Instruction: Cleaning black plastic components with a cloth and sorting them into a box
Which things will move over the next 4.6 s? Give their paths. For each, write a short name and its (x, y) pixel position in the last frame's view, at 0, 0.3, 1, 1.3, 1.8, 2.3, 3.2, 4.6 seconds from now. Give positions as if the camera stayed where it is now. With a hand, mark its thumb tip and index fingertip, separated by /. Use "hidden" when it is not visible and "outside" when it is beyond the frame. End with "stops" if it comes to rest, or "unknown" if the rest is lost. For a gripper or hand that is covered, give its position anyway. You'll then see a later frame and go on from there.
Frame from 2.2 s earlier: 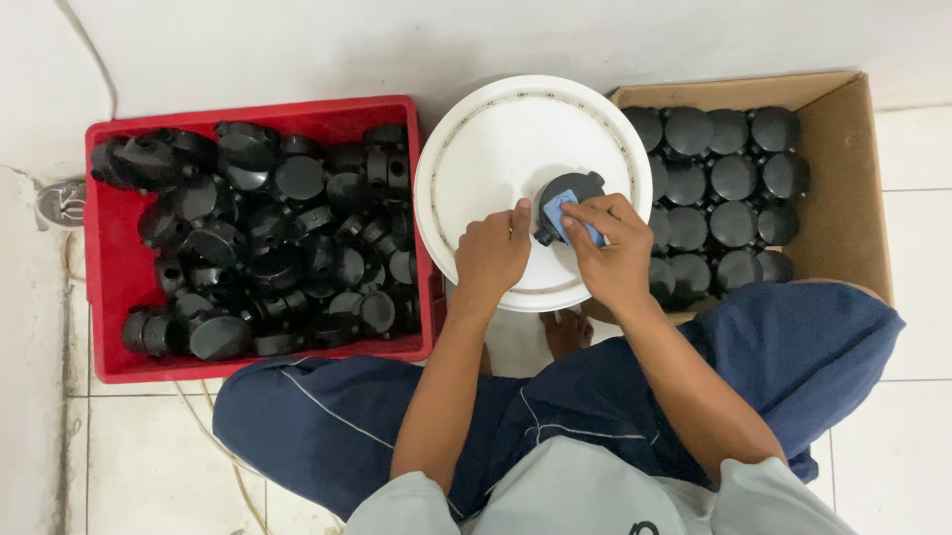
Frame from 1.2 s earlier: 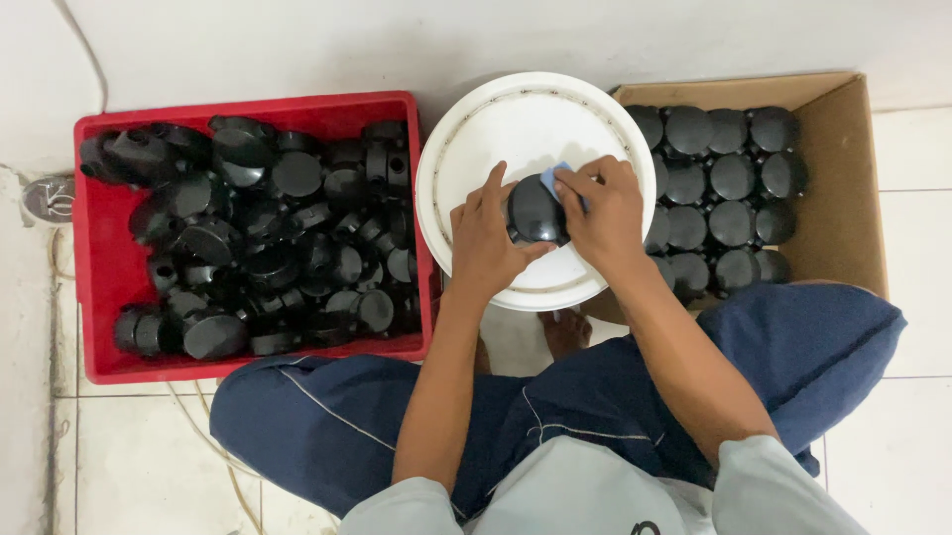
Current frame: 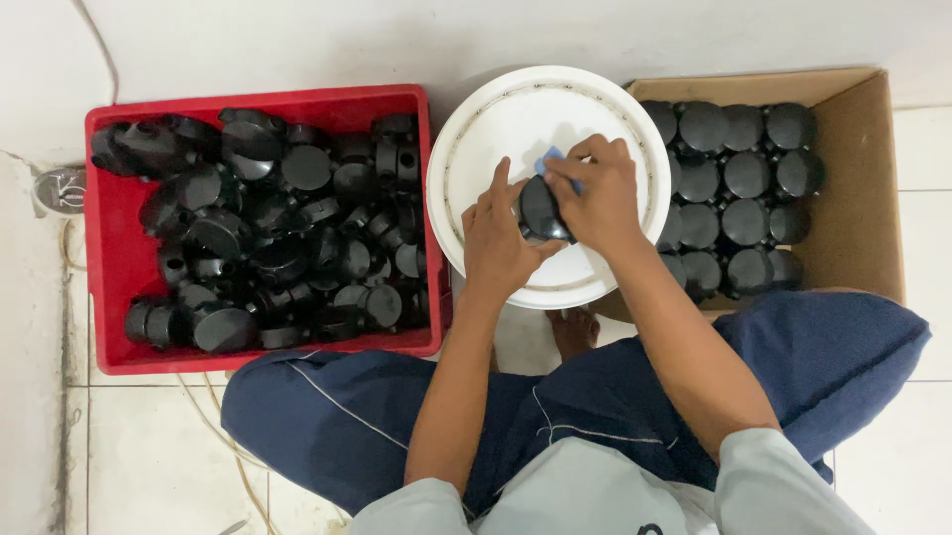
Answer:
blue cloth: (552, 162) (575, 212) (586, 176) (547, 214) (603, 204) (596, 201) (599, 207) (602, 218)
left hand: (559, 247)/(504, 160) (554, 248)/(504, 163) (553, 248)/(516, 171) (551, 248)/(522, 169) (579, 261)/(560, 183) (562, 244)/(551, 193) (558, 233)/(546, 193) (546, 224)/(521, 189)
right hand: (550, 178)/(548, 163) (575, 223)/(571, 209) (587, 185)/(582, 176) (553, 227)/(540, 219) (602, 210)/(602, 196) (593, 207)/(589, 194) (602, 202)/(600, 190) (610, 209)/(607, 195)

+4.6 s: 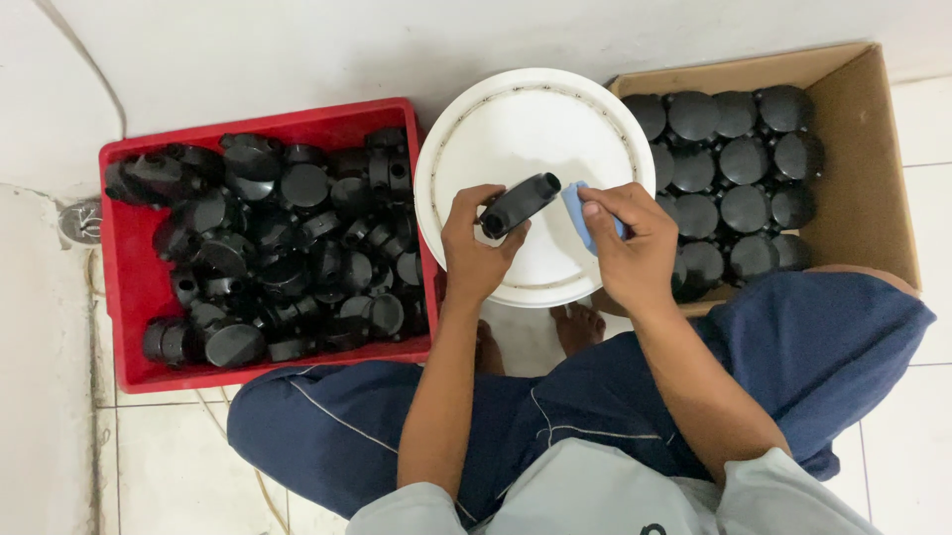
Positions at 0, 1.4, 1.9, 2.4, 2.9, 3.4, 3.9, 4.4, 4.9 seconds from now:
blue cloth: (580, 211) (545, 220) (553, 218) (565, 226) (582, 231) (585, 234) (579, 233) (569, 230) (561, 211)
round black plastic component: (519, 205) (529, 215) (528, 210) (529, 217) stops
left hand: (529, 222)/(501, 189) (537, 229)/(520, 197) (537, 228)/(519, 191) (540, 226)/(539, 191) (537, 224)/(543, 197) (534, 224)/(552, 205) (529, 220)/(547, 201) (545, 229)/(533, 190) (551, 234)/(536, 193)
right hand: (588, 202)/(582, 189) (546, 230)/(538, 220) (554, 228)/(548, 218) (569, 233)/(559, 221) (581, 232)/(582, 200) (576, 238)/(582, 215) (572, 239)/(581, 208) (570, 227)/(574, 226) (583, 209)/(562, 218)

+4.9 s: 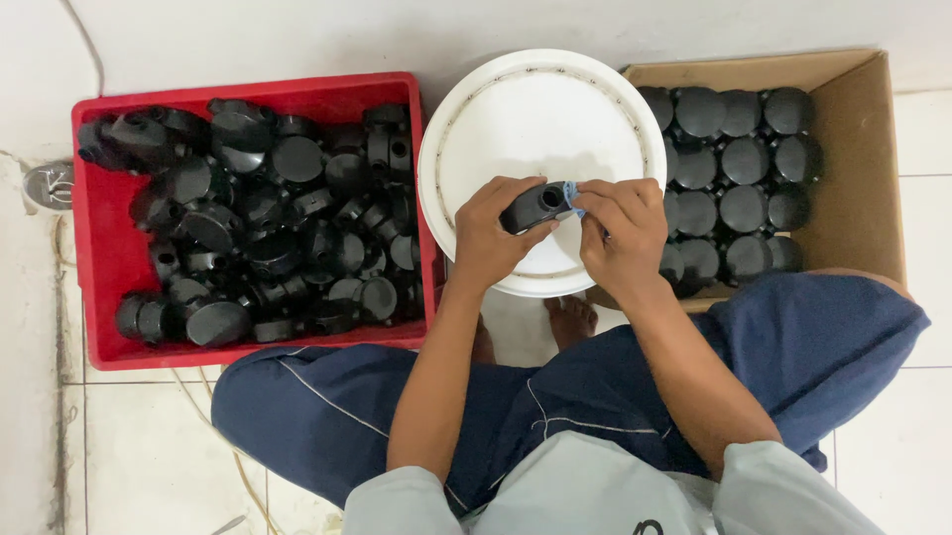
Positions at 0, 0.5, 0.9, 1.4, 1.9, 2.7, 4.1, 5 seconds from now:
blue cloth: (571, 199) (623, 198) (597, 218) (592, 222) (617, 192) (611, 188) (559, 210) (571, 220)
round black plastic component: (535, 207) (532, 198) (539, 214) (543, 199) (547, 199) (552, 197) (554, 190) (561, 201)
left hand: (558, 223)/(546, 179) (538, 218)/(531, 174) (542, 223)/(555, 202) (534, 218)/(543, 187) (549, 221)/(527, 185) (540, 209)/(528, 151) (548, 232)/(531, 149) (524, 221)/(550, 176)
right hand: (594, 198)/(573, 206) (630, 197)/(617, 186) (591, 219)/(586, 200) (588, 223)/(587, 206) (619, 193)/(618, 184) (613, 181)/(623, 160) (577, 222)/(557, 211) (576, 230)/(569, 222)

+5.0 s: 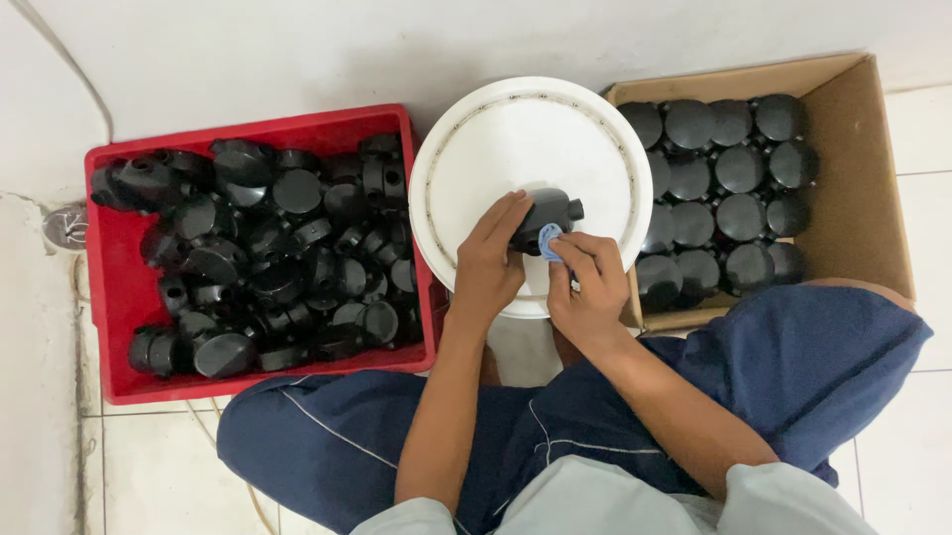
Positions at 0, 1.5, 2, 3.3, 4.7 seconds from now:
blue cloth: (550, 241) (554, 241) (580, 182) (577, 162) (577, 162)
round black plastic component: (544, 220) (541, 215) (546, 223) (586, 228) (698, 176)
left hand: (510, 241)/(531, 197) (550, 235)/(542, 226) (551, 236)/(516, 189) (568, 265)/(564, 202) (697, 212)/(669, 204)
right hand: (559, 249)/(550, 242) (550, 254)/(567, 222) (604, 186)/(608, 180) (598, 259)/(613, 198) (703, 186)/(720, 180)

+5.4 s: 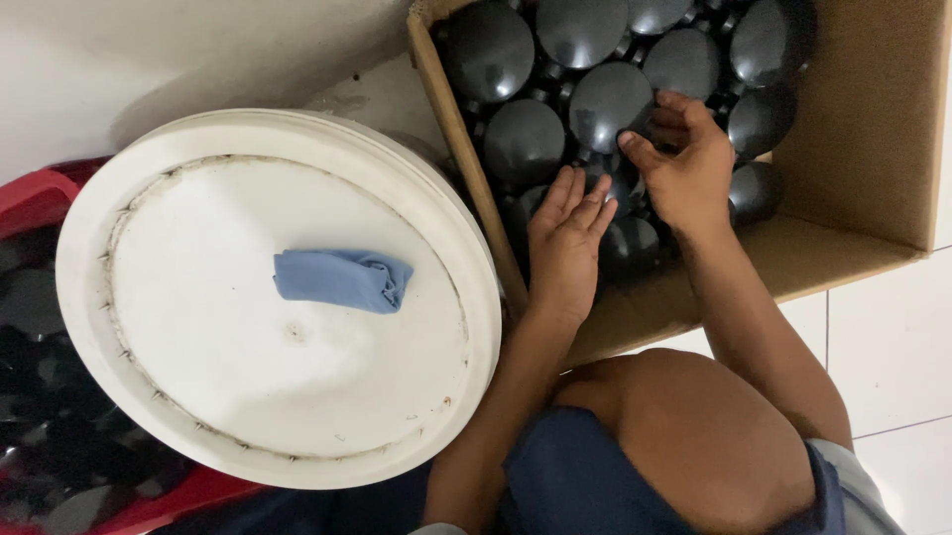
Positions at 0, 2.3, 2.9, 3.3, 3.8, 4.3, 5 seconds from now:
round black plastic component: (611, 107) (594, 138) stops
round black plastic component: hidden hidden hidden (162, 334) (158, 319) (172, 312) (158, 328)
left hand: (589, 197)/(571, 168) outside (62, 515)/(67, 477) (141, 365)/(177, 343) (121, 347)/(157, 343) (124, 340)/(162, 327) (123, 359)/(167, 338)

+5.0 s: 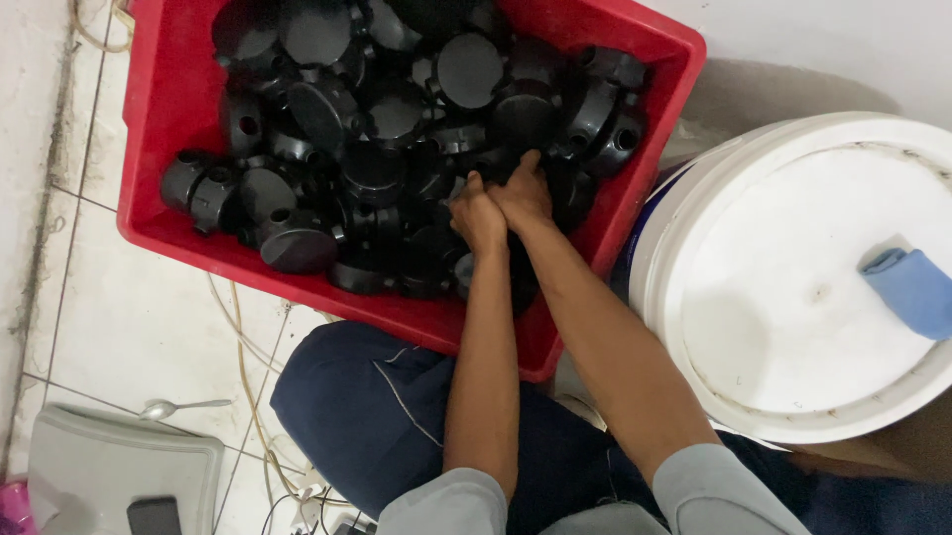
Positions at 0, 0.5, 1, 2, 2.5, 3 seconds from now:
blue cloth: (912, 291) (912, 291) (912, 291) (913, 282) (911, 324) (877, 354)
round black plastic component: (498, 169) (496, 190) (532, 210) (864, 375) (873, 386) (845, 359)
left hand: (472, 169)/(475, 179) (470, 202)/(470, 199) (482, 238)/(484, 232) (797, 375)/(813, 342) (833, 427)/(889, 314) (806, 405)/(843, 313)
right hand: (494, 181)/(534, 154) (504, 191)/(529, 171) (546, 258)/(594, 207) outside (929, 357)/outside (924, 409)/(940, 388)

